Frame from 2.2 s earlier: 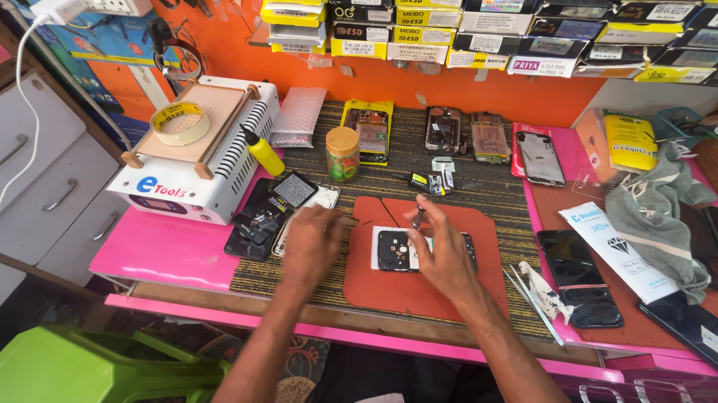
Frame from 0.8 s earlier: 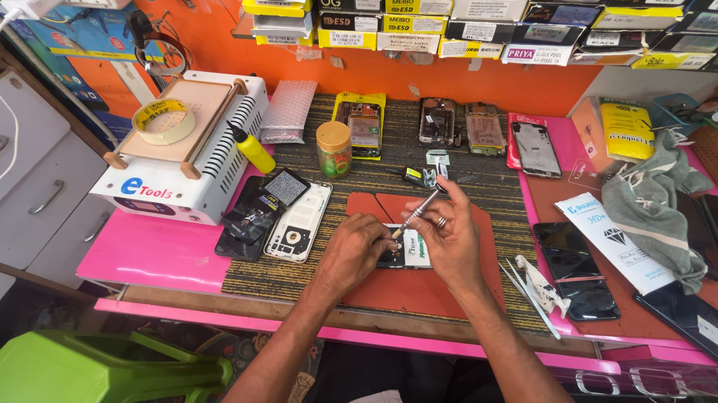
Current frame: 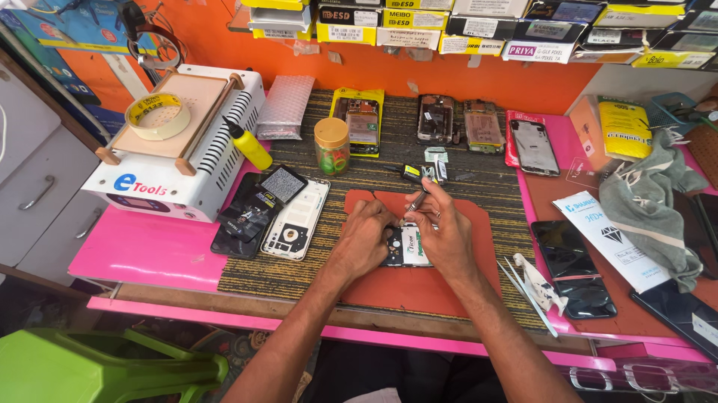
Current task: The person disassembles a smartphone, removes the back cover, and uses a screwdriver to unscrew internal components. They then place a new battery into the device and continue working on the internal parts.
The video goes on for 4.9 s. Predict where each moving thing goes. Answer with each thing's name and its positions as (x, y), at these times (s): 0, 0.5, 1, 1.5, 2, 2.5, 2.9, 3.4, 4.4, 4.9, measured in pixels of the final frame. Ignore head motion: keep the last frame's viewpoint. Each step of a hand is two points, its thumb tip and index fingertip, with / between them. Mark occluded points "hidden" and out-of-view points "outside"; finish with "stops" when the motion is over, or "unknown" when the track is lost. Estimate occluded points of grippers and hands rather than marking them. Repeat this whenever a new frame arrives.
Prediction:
silver precision screwdriver: (417, 201) (410, 201) (411, 198) (405, 200) (407, 201) (469, 213) (463, 223) (460, 223) (455, 224) (446, 229)
left hand: (386, 232)/(396, 223) (365, 231)/(379, 216) (365, 241)/(375, 226) (372, 245)/(377, 228) (376, 265)/(375, 227) (337, 235)/(333, 209) (294, 213)/(297, 208) (283, 245)/(289, 244) (312, 193)/(306, 190) (392, 243)/(388, 240)
right hand: (413, 212)/(428, 178) (403, 212)/(415, 172) (405, 209)/(420, 170) (396, 211)/(405, 173) (403, 212)/(409, 172) (449, 220)/(498, 190) (447, 230)/(493, 199) (445, 230)/(490, 198) (441, 232)/(485, 199) (440, 236)/(474, 209)

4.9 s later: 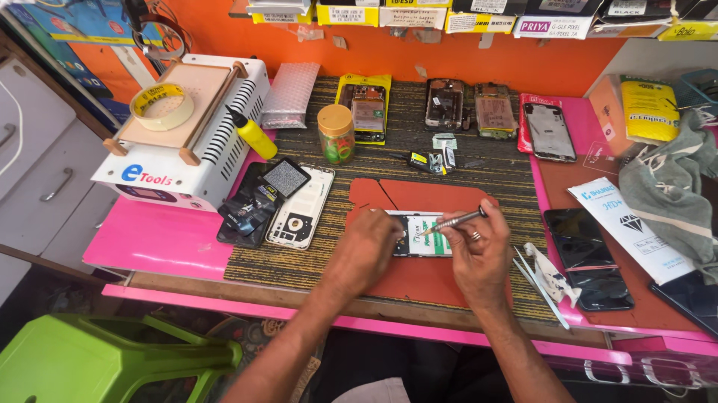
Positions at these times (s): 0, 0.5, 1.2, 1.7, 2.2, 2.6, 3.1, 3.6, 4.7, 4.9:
silver precision screwdriver: (454, 222) (450, 227) (430, 223) (423, 226) (415, 221) (415, 221) (418, 220) (417, 219) (414, 218) (415, 214)
left hand: (399, 235)/(394, 233) (413, 251)/(404, 246) (391, 255)/(407, 243) (387, 255)/(403, 243) (334, 217)/(339, 205) (266, 217)/(272, 211) (277, 222)/(279, 223) (301, 218)/(291, 219) (389, 253)/(383, 245) (392, 254)/(388, 242)
right hand: (448, 229)/(483, 201) (447, 235)/(483, 200) (425, 234)/(442, 204) (408, 238)/(430, 201) (401, 239)/(420, 196) (407, 231)/(417, 194) (411, 230)/(419, 197) (411, 231)/(417, 195) (407, 228)/(430, 185) (404, 226)/(425, 187)

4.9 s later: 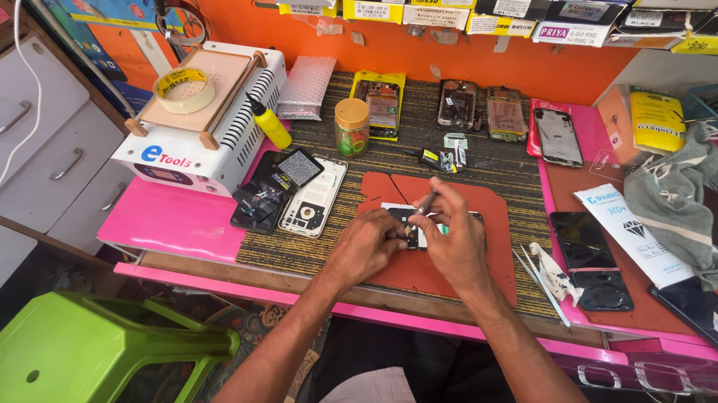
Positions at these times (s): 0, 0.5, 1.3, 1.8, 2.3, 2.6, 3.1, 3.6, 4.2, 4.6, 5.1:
silver precision screwdriver: (424, 206) (415, 214) (407, 206) (407, 207) (409, 210) (409, 209) (432, 206) (419, 210) (421, 210) (422, 207) (407, 198)
black battery with white print: (300, 168) (300, 168) (300, 168) (300, 168) (296, 166) (278, 161) stops
left hand: (399, 244)/(395, 233) (391, 245)/(396, 232) (303, 202)/(302, 199) (313, 180)/(314, 178) (287, 188)/(282, 162) (285, 179)/(279, 179) (306, 206)/(297, 201) (389, 243)/(385, 234) (390, 244)/(386, 235) (391, 241)/(386, 234) (380, 226)/(388, 215)
right hand: (413, 217)/(436, 179) (397, 232)/(420, 193) (398, 219)/(405, 180) (398, 221)/(407, 182) (395, 224)/(412, 185) (399, 222)/(411, 184) (426, 214)/(459, 174) (411, 221)/(442, 180) (414, 219)/(443, 178) (413, 218)/(444, 175) (403, 204)/(419, 170)

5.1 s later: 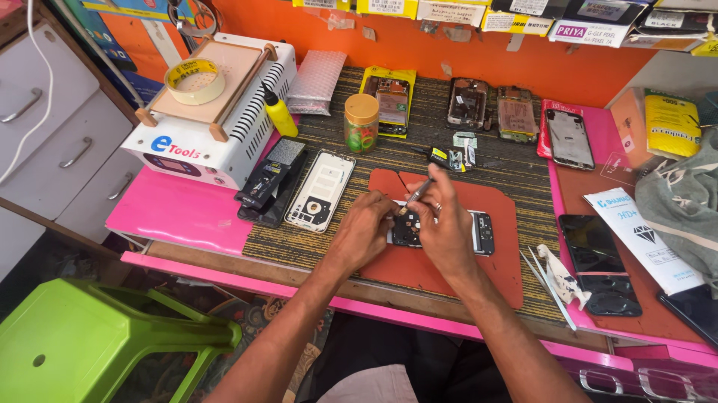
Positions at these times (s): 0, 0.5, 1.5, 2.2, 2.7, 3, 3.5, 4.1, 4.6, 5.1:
silver precision screwdriver: (417, 195) (409, 196) (406, 184) (406, 187) (408, 188) (407, 188) (421, 200) (417, 203) (413, 206) (406, 214)
left hand: (388, 223)/(396, 212) (383, 218)/(391, 204) (307, 196)/(307, 192) (309, 229)/(314, 227) (315, 225)/(312, 225) (321, 218)/(316, 216) (389, 234)/(384, 228) (393, 237)/(388, 233) (395, 241)/(388, 235) (385, 248)/(387, 237)
right hand: (412, 201)/(431, 167) (393, 208)/(418, 173) (395, 198)/(412, 158) (400, 197)/(408, 164) (404, 198)/(415, 162) (400, 199)/(410, 164) (418, 206)/(445, 163) (416, 211)/(438, 167) (408, 218)/(426, 173) (404, 224)/(411, 188)

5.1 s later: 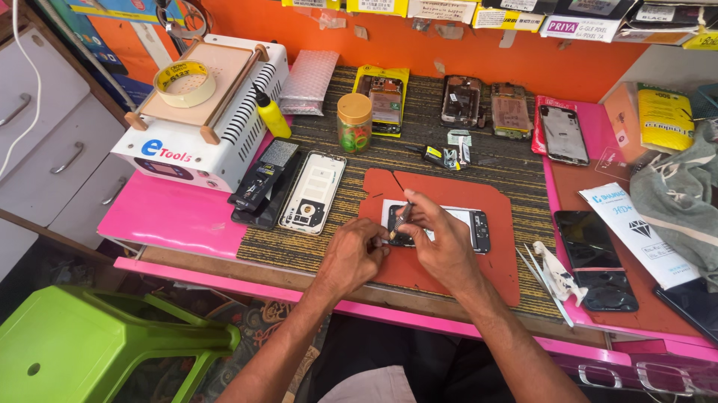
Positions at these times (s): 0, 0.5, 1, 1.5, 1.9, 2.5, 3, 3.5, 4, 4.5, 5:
silver precision screwdriver: (403, 216) (398, 213) (401, 213) (401, 214) (400, 217) (398, 215) (400, 215) (394, 218) (512, 187) (513, 205) (513, 207)
white phone back cover: (313, 193) (313, 193) (313, 193) (313, 193) (313, 193) (313, 193) (318, 184) (328, 200) (331, 197) (335, 197) (325, 196)
left hand: (383, 250)/(384, 239) (366, 234)/(373, 223) (363, 224)/(368, 212) (296, 177)/(299, 171) (270, 212)/(271, 206) (287, 234)/(290, 232) (293, 243)/(299, 234) (295, 243)/(302, 235) (320, 231)/(333, 220) (312, 230)/(318, 222) (405, 187)/(405, 180)
right hand: (402, 226)/(408, 190) (393, 221)/(398, 182) (392, 227)/(403, 188) (395, 229)/(401, 189) (385, 232)/(401, 195) (390, 227)/(401, 192) (392, 227)/(406, 190) (389, 229)/(395, 195) (509, 206)/(514, 171) (516, 215)/(520, 198) (513, 220)/(518, 202)

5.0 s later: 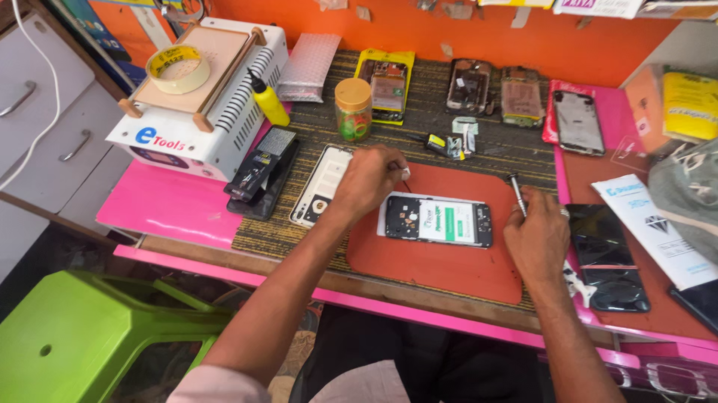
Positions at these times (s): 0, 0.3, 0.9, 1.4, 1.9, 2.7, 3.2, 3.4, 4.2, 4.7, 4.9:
left hand: (404, 174)/(403, 168) (388, 172)/(387, 165) (325, 210)/(319, 217) (294, 203)/(291, 210) (298, 229)/(302, 233) (304, 212)/(295, 216) (366, 197)/(361, 199) (350, 198)/(354, 197) (310, 242)/(273, 181) (270, 216)/(267, 217) (271, 218)/(264, 213)
right hand: (518, 209)/(524, 190) (518, 208)/(525, 192) (519, 207)/(524, 190) (517, 206)/(521, 190) (516, 208)/(521, 190) (516, 209)/(521, 193) (518, 209)/(524, 190) (520, 210)/(525, 192) (373, 201)/(368, 197) (362, 198)/(366, 194) (367, 192)/(368, 191)

